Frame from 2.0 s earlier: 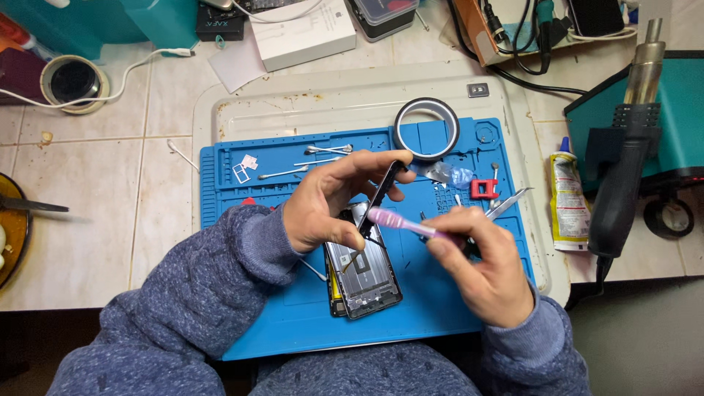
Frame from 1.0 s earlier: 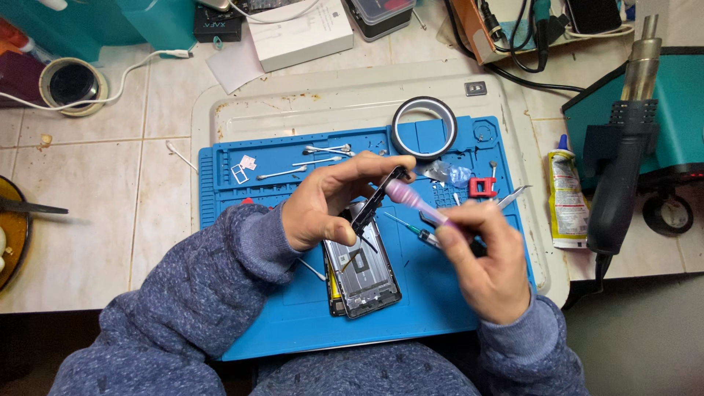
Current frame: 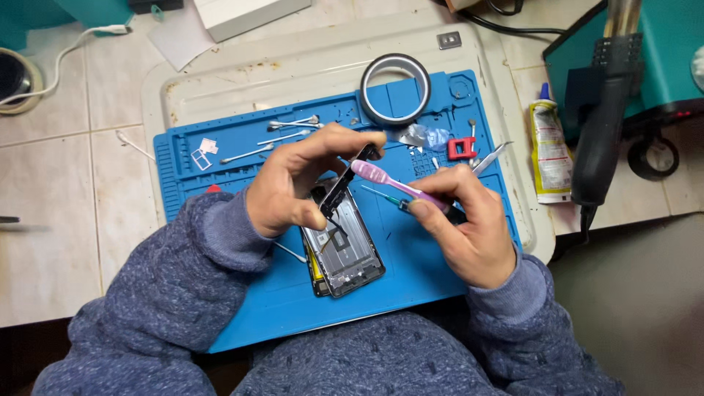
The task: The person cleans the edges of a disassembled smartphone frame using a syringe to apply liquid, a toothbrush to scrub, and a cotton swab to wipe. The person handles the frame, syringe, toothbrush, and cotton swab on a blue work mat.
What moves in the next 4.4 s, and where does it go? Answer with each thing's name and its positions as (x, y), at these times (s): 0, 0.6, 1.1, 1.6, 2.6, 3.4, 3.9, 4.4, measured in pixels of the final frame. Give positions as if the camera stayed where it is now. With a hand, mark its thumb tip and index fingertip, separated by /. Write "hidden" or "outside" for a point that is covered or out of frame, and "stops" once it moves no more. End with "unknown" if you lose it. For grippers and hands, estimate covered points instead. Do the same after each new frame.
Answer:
narrow dark phone frame piece: (345, 181) (347, 173) (348, 172) (344, 166) (331, 154) (318, 141) (263, 140) (235, 239)
purple and white toothbrush: (416, 194) (403, 208) (403, 198) (404, 195) (393, 205) (417, 181) (403, 189) (393, 190)
left hand: (316, 235)/(379, 135) (331, 217)/(373, 132) (341, 214)/(366, 129) (344, 216)/(360, 121) (313, 204)/(354, 107) (288, 204)/(338, 91) (237, 190)/(287, 96) (255, 287)/(225, 197)
right hand: (417, 200)/(414, 186) (404, 221)/(412, 218) (403, 211)/(410, 208) (402, 209)/(407, 207) (400, 214)/(395, 212) (415, 190)/(421, 181) (400, 198)/(409, 175) (305, 280)/(317, 262)

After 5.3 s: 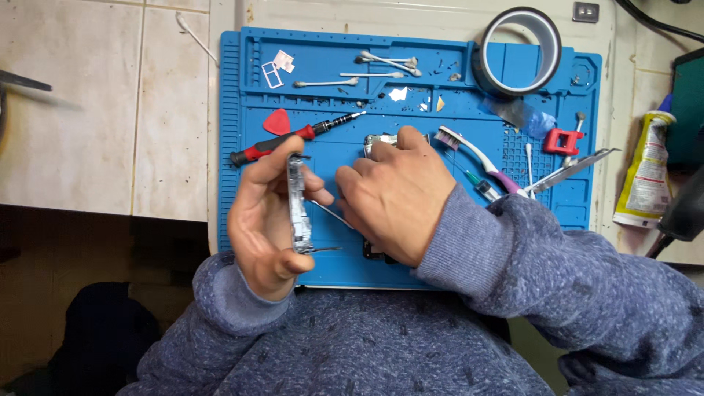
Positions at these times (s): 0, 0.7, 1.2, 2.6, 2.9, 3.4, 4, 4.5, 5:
narrow dark phone frame piece: (298, 205) (298, 205) (316, 202) (396, 199) (447, 208) (475, 222) (468, 226) stops
white cotton swab: (326, 84) (326, 84) (326, 84) (533, 149) (579, 191) (558, 218) (512, 263) (489, 262) (494, 269)
left hand: (301, 265)/(291, 148) (298, 265)/(291, 146) (310, 250)/(316, 151) (413, 254)/(381, 139) (462, 273)/(443, 155) (497, 291)/(469, 158) (473, 297)/(468, 163) (461, 297)/(478, 164) (463, 293)/(481, 164)
right hand: (342, 195)/(364, 199) (331, 209)/(351, 200) (359, 88)/(370, 78) (519, 187)/(540, 134) (537, 211)/(534, 161) (539, 222)/(545, 216) (507, 260)/(497, 255) (483, 273)/(488, 256) (504, 277)/(493, 261)

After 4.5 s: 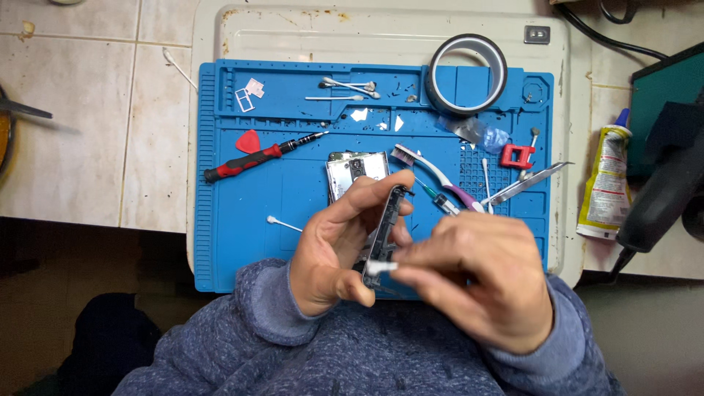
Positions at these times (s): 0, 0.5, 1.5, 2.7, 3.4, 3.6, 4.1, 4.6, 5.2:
narrow dark phone frame piece: (383, 234) (383, 233) (382, 234) (344, 219) (353, 228) (360, 232) (363, 232) (377, 247) (377, 244)
white cotton swab: (398, 266) (395, 272) (403, 271) (418, 264) (416, 271) (411, 271) (410, 273) (411, 231) (412, 221)
left hand: (355, 296)/(406, 178) (356, 292)/(408, 178) (364, 298)/(393, 175) (335, 282)/(350, 154) (346, 298)/(354, 166) (351, 300)/(362, 169) (348, 296)/(373, 169) (356, 309)/(399, 190) (357, 298)/(397, 182)
right hand: (394, 277)/(400, 262) (404, 280)/(399, 265) (405, 270)/(408, 258) (408, 271)/(407, 262) (406, 279)/(402, 268) (401, 280)/(398, 269) (409, 276)/(412, 278) (422, 237)/(417, 239) (413, 220)/(427, 214)

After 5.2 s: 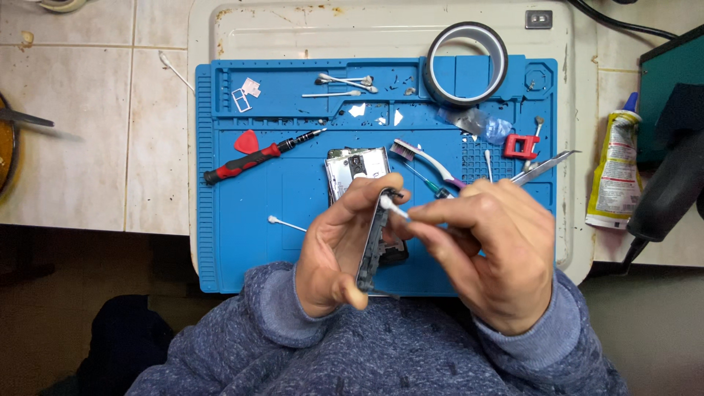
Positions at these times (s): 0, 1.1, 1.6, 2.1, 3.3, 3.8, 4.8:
narrow dark phone frame piece: (374, 242) (371, 244) (357, 223) (362, 212) (387, 231) (389, 224) (387, 241)
white cotton swab: (409, 218) (423, 210) (436, 201) (438, 200) (410, 217) (408, 251) (409, 218)
left hand: (355, 297)/(394, 178) (346, 298)/(398, 187) (319, 261)/(392, 174) (309, 229)/(411, 184) (369, 274)/(406, 188) (370, 272)/(404, 177) (362, 289)/(407, 189)
right hand: (410, 217)/(425, 210) (423, 206)/(439, 205) (439, 201)/(450, 203) (443, 197)/(454, 196) (409, 218)/(414, 215) (398, 243)/(405, 244) (407, 238)/(412, 229)

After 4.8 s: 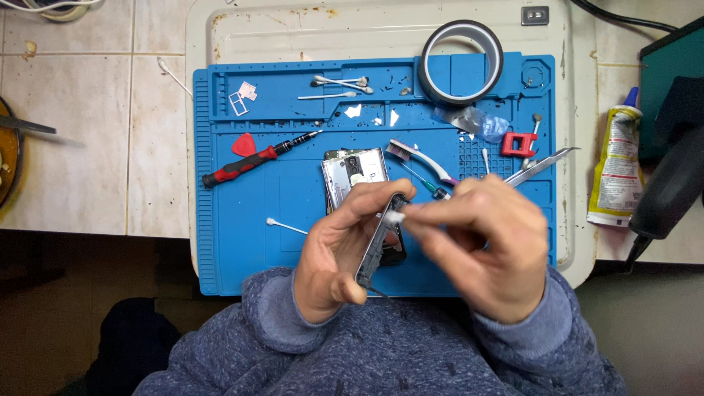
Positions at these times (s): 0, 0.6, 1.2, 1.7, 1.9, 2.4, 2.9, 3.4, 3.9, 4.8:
narrow dark phone frame piece: (380, 242) (379, 236) (363, 238) (394, 237) (388, 229) (389, 237) (389, 238) (390, 240) (395, 244) (401, 241)
white cotton swab: (403, 219) (388, 253) (407, 263) (418, 239) (420, 228) (422, 220) (400, 248) (405, 266) (421, 253) (423, 261)
left hand: (352, 291)/(401, 189) (355, 293)/(402, 188) (342, 308)/(380, 182) (408, 273)/(389, 190) (401, 264)/(386, 182) (396, 269)/(394, 197) (397, 272)/(395, 200) (406, 277)/(398, 201) (408, 278)/(403, 206) (417, 280)/(374, 171)
right hand: (401, 239)/(405, 230) (398, 246)/(402, 240) (406, 276)/(399, 266) (441, 226)/(431, 218) (441, 221)/(430, 210) (413, 233)/(421, 224) (403, 249)/(409, 242) (408, 262)/(413, 256) (406, 256)/(415, 250) (413, 265)/(416, 258)

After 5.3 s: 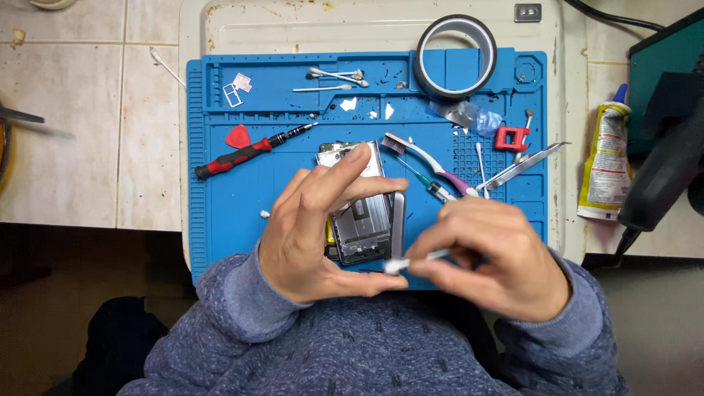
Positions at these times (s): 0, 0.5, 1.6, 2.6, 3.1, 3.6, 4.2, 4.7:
narrow dark phone frame piece: (397, 232) (397, 247) (400, 253) (411, 231) (393, 225) (381, 227) (391, 220) (389, 231)
white cotton swab: (422, 259) (427, 229) (434, 237) (467, 220) (453, 228) (434, 228) (433, 233) (425, 247)
left hand: (410, 288)/(362, 159) (390, 319)/(362, 154) (397, 323)/(365, 161) (398, 248)/(346, 191) (371, 234)/(334, 193) (349, 217)/(329, 206) (406, 278)/(380, 172) (404, 290)/(385, 184)
right hand: (413, 274)/(411, 268) (434, 225)/(442, 212) (437, 230)/(447, 218) (428, 229)/(431, 224) (418, 237)/(427, 232) (417, 234)/(410, 235) (399, 236)/(411, 246) (440, 240)/(436, 246)

